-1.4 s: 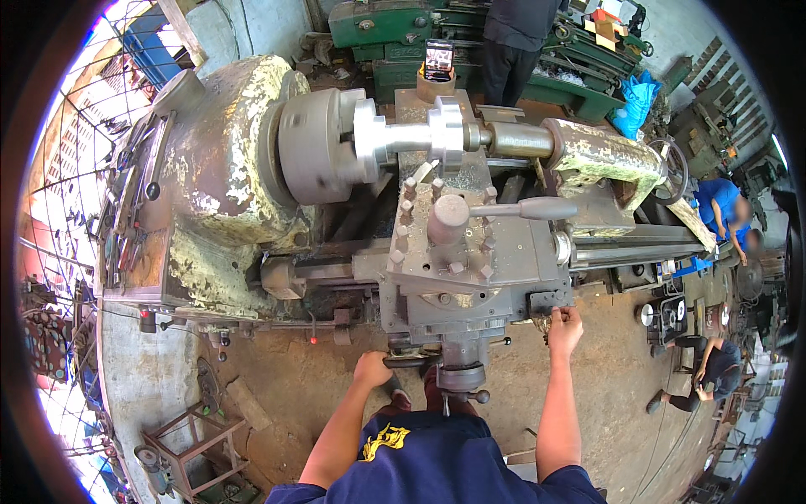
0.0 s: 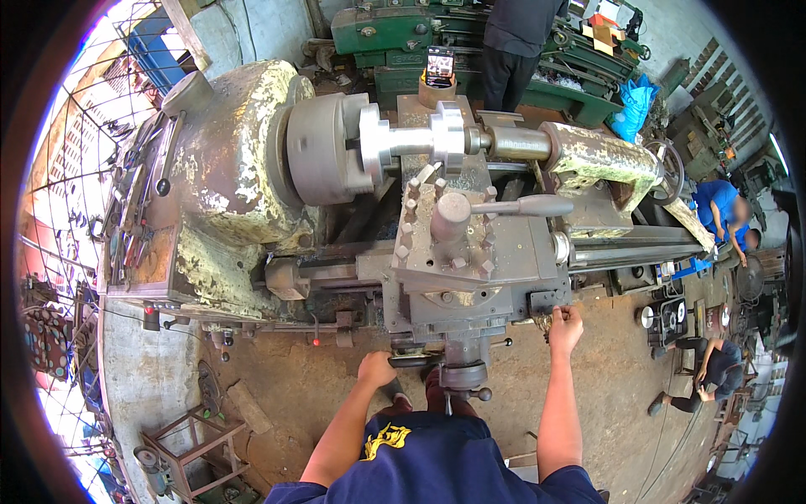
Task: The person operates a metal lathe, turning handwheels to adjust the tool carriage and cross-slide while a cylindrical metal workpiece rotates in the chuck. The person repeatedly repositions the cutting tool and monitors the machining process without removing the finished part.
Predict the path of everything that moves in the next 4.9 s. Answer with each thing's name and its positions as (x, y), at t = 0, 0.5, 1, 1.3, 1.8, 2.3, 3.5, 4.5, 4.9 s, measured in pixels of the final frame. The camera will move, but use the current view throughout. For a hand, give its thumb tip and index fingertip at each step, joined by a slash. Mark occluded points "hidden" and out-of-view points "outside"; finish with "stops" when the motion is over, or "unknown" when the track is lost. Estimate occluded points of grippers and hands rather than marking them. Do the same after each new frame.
carriage handwheel: (414, 359) (415, 359) (415, 358) (415, 357) (416, 357) (415, 357) (414, 357) (405, 355) (392, 351)
lathe control lever with red knob: (559, 318) (559, 318) (559, 320) (558, 318) (559, 317) (558, 317) (555, 317) (558, 319) (556, 345)
left hand: (390, 369)/(391, 360) (396, 368)/(391, 362) (394, 367)/(391, 360) (395, 367)/(390, 360) (392, 368)/(391, 359) (395, 367)/(390, 359) (393, 366)/(386, 357) (386, 368)/(371, 345) (373, 366)/(357, 351)

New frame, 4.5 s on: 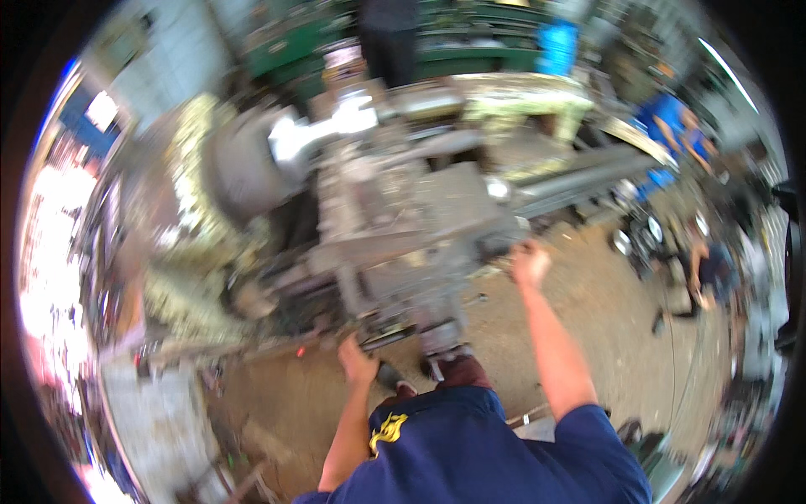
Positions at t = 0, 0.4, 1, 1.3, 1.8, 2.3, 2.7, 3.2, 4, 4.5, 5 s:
lathe control lever with red knob: (520, 256) (526, 281) (526, 281) (526, 281) (526, 281) (526, 281) (523, 263) (528, 265) (526, 265) stops
left hand: (374, 354)/(353, 335) (362, 357)/(343, 347) (356, 380)/(354, 381) (364, 364)/(346, 352) (369, 356)/(358, 335) (370, 352)/(364, 338) (368, 352)/(362, 340) (363, 355)/(359, 340) (362, 343)/(356, 329) (370, 351)/(368, 337) (370, 350)/(368, 335)
right hand: (518, 249)/(520, 246) (532, 247)/(533, 245) (753, 213)/(765, 214) (669, 257)/(673, 254) (512, 406)/(510, 404) (547, 258)/(543, 258) (525, 247)/(528, 251) (522, 252)/(525, 251) (513, 252)/(513, 253) (523, 252)/(525, 252) (524, 252)/(526, 253)

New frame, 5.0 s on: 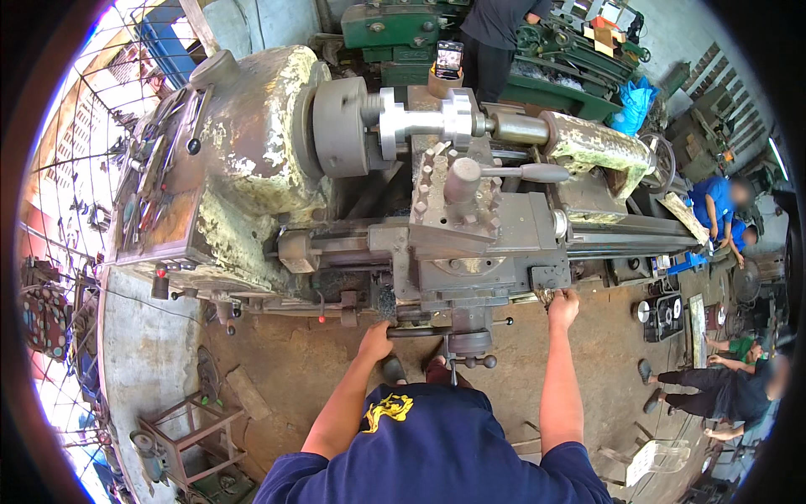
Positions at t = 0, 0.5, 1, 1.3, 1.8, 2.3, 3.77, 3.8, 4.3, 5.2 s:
left hand: (388, 339)/(390, 324) (389, 341)/(389, 326) (387, 340)/(382, 329) (385, 340)/(383, 329) (410, 351)/(397, 323) (414, 341)/(407, 326) (388, 341)/(388, 326) stops

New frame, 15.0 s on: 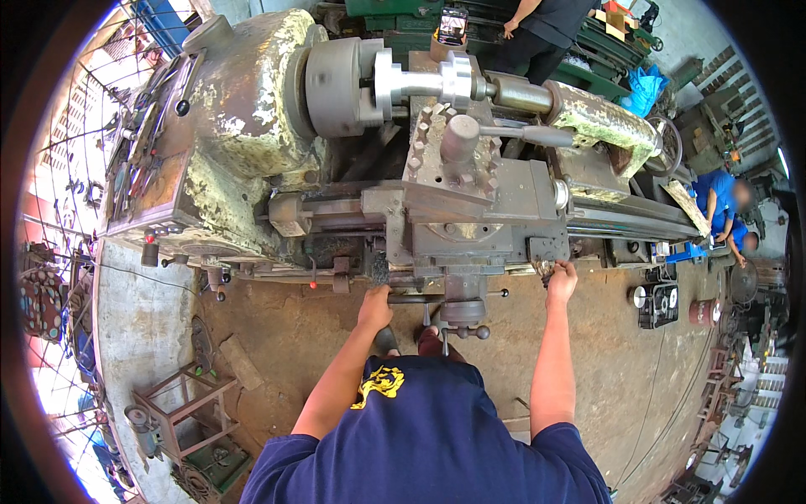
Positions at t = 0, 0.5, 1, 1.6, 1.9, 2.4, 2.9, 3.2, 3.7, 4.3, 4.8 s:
lathe control lever with red knob: (555, 273) (556, 273) (555, 272) (556, 273) (556, 272) (555, 273) (554, 272) (555, 272) (548, 284) (549, 291) (549, 291)
right hand: (557, 265)/(555, 262) (557, 265)/(555, 262) (558, 264)/(555, 261) (558, 265)/(555, 261) (558, 265)/(555, 261) (557, 265)/(554, 261) (557, 266)/(555, 262) (556, 265)/(555, 261) (555, 271)/(554, 268) (501, 285)/(499, 289) (516, 291)/(505, 294)

